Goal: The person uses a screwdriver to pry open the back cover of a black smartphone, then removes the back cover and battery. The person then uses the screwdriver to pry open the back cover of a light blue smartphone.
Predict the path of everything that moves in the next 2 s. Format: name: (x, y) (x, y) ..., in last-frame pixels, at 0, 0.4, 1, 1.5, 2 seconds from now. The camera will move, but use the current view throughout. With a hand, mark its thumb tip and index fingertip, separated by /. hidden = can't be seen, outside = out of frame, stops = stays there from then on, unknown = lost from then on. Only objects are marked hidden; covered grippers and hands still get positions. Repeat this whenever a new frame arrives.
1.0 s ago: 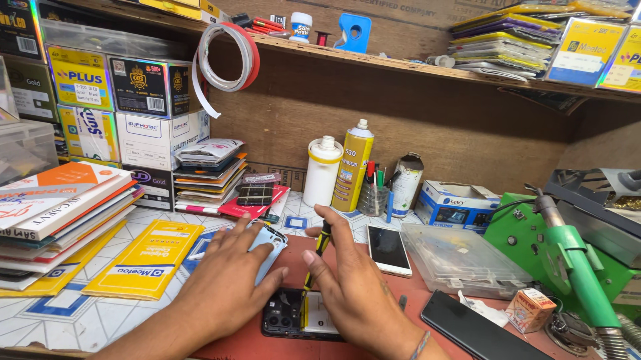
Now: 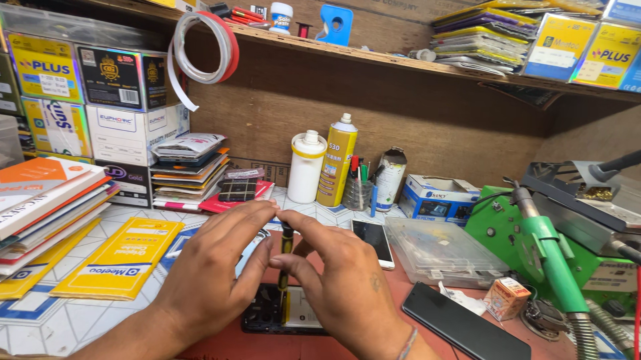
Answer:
left hand: (265, 245)/(269, 211) (272, 261)/(272, 242) (280, 269)/(272, 265) (281, 276)/(271, 263) (281, 280)/(255, 286)
right hand: (280, 262)/(282, 214) (283, 250)/(276, 216) (284, 245)/(282, 236) (272, 248)/(294, 235) (280, 246)/(283, 232)

